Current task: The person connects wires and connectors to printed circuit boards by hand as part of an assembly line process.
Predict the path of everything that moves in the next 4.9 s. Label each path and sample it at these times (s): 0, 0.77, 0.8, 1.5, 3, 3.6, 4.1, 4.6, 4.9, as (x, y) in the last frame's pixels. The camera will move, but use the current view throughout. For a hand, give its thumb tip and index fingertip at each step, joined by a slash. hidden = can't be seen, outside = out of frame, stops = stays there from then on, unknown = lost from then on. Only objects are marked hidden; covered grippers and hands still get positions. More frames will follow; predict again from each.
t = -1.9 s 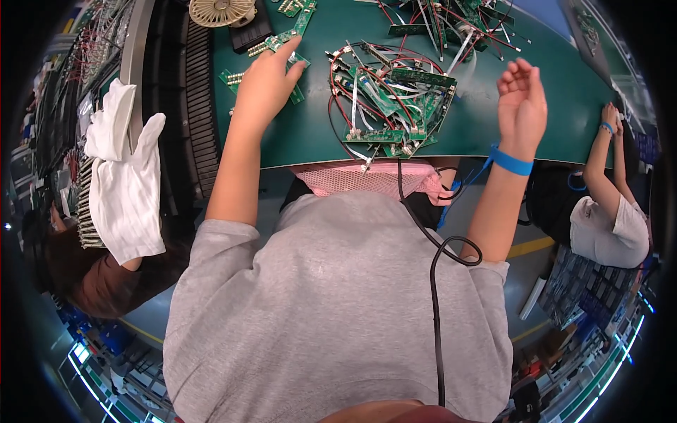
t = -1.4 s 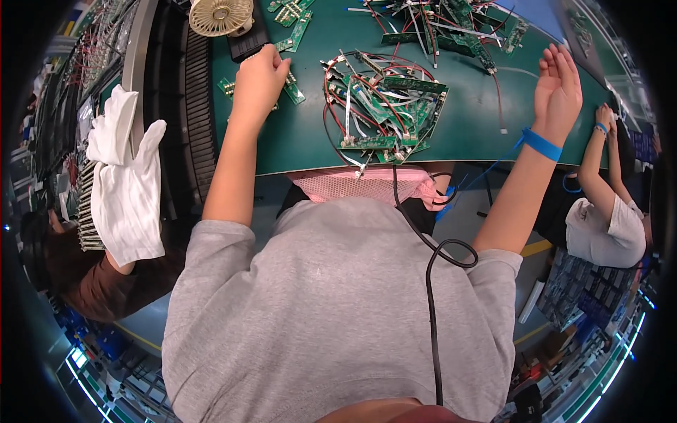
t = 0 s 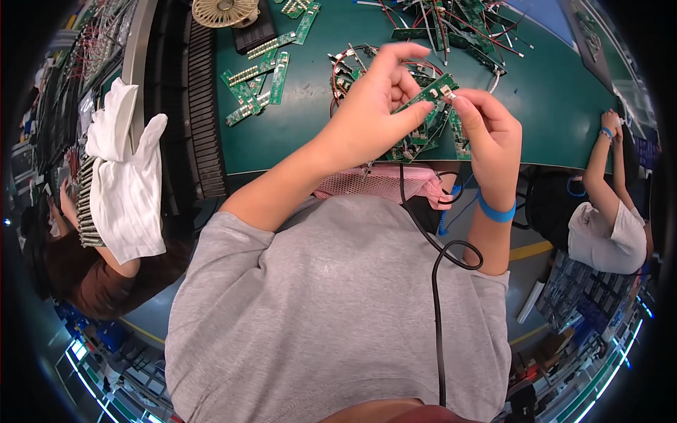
narrow green circuit board: (426, 96) (430, 109) (430, 108) (407, 153) hidden (430, 140) (440, 131) stops
green circuit board with wires and ribbon cable: (459, 132) (464, 146) (464, 147) (468, 160) (454, 156) (449, 146) (449, 148) (459, 154) (466, 153)
left hand: (429, 108)/(428, 69) (426, 117)/(437, 93) (426, 115)/(439, 91) (419, 135)/(405, 122) (440, 138)/(460, 115) (429, 148)/(445, 119) (432, 130)/(443, 112) (438, 128)/(454, 106) (434, 133)/(449, 114)
right hand: (458, 101)/(450, 94) (448, 108)/(449, 118) (447, 111)/(452, 121) (477, 109)/(486, 128) (453, 128)/(456, 136) (452, 134)/(454, 135) (453, 133)/(457, 129) (503, 135)/(497, 127) (498, 117)/(482, 104)

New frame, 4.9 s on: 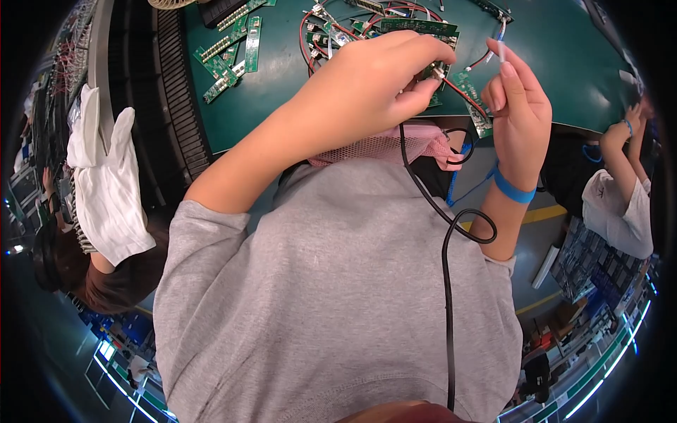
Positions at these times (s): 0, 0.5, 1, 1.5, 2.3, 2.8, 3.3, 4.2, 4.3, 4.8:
narrow green circuit board: (432, 76) (423, 80) (420, 83) (419, 85) (418, 86) (412, 64) (384, 9) stops
green circuit board with wires and ribbon cable: (473, 106) (453, 130) (438, 138) (440, 140) (435, 139) (433, 132) hidden hidden hidden hidden
narrow green circuit board: hidden hidden hidden hidden hidden hidden hidden outside (399, 1) (456, 47)
green circuit board with wires and ribbon cable: hidden hidden hidden hidden hidden hidden hidden (485, 65) (488, 67) (460, 80)
left hand: (432, 83)/(447, 60) (411, 73)/(423, 54) (413, 80)/(430, 64) (413, 83)/(429, 67) (411, 90)/(430, 61) (420, 70)/(422, 57) (293, 1)/outside outside (395, 25)/outside (429, 75)/(467, 33)
right hand: (508, 64)/(487, 50) (461, 91)/(460, 89) (448, 96)/(448, 96) (446, 98)/(448, 99) (444, 97)/(446, 98) (441, 86)/(446, 85) (485, 74)/(478, 52) (523, 47)/(512, 44) (517, 52)/(511, 53) (476, 70)/(481, 73)

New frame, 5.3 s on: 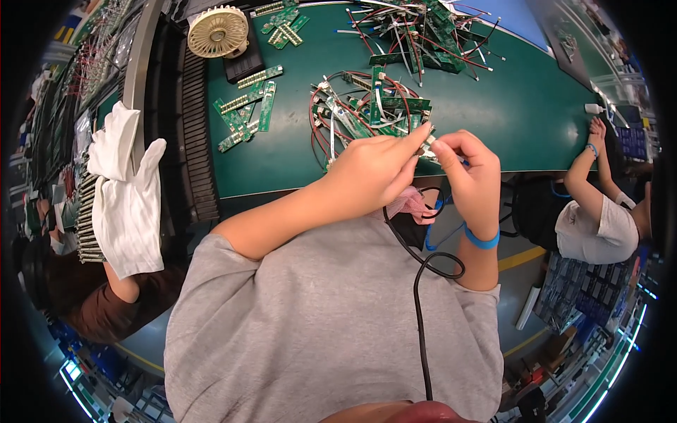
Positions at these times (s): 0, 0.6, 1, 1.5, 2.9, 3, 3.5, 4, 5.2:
narrow green circuit board: (423, 137) (403, 176) (397, 162) (402, 173) (396, 151) (396, 156) (402, 164) (406, 179) (405, 157)
green circuit board with wires and ribbon cable: (428, 155) (422, 164) (423, 170) hidden (429, 174) (427, 177) (422, 195) stops
left hand: (407, 160)/(430, 124) (411, 162)/(416, 140) (407, 156)/(405, 127) (411, 170)/(415, 140) (401, 154)/(414, 123) (399, 156)/(418, 128) (400, 158)/(413, 128) (413, 176)/(424, 142) (397, 162)/(407, 142)
right hand: (437, 144)/(439, 146) (428, 161)/(425, 164) (438, 155)/(429, 159) (428, 165)/(431, 164) (451, 148)/(442, 137) (455, 142)/(446, 129) (483, 135)/(472, 123) (456, 138)/(453, 120) (422, 170)/(430, 170)

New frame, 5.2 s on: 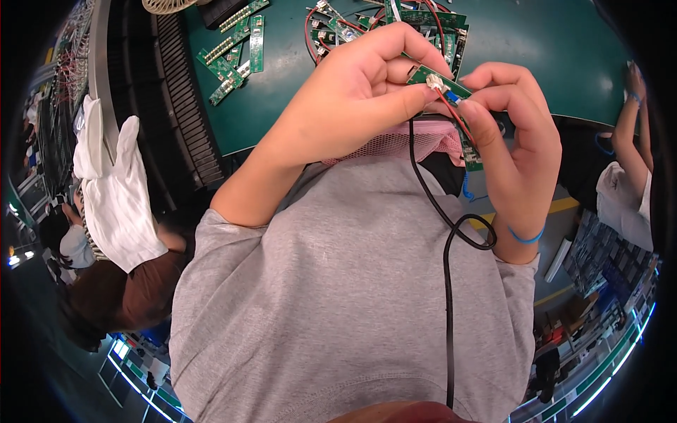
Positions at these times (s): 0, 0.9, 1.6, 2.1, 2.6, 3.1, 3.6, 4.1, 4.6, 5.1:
narrow green circuit board: (440, 86) (439, 86) (437, 91) (435, 94) (426, 88) hidden hidden hidden hidden hidden
green circuit board with wires and ribbon cable: (470, 146) (466, 162) (462, 160) (464, 162) (443, 161) hidden hidden hidden hidden hidden
narrow green circuit board: hidden hidden hidden hidden hidden hidden hidden outside (469, 29) (474, 44)
green circuit board with wires and ribbon cable: hidden hidden hidden hidden hidden hidden outside (526, 64) (492, 83) hidden
left hand: (430, 92)/(442, 66) (427, 93)/(440, 70) (425, 99)/(439, 76) (426, 104)/(438, 79) (428, 99)/(426, 75) (290, 5)/outside outside outside (463, 49)/outside (463, 65)/(474, 36)
right hand: (466, 105)/(476, 106) (466, 112)/(473, 114) (463, 111)/(473, 114) (461, 111)/(471, 114) (449, 117)/(462, 109) outside unknown

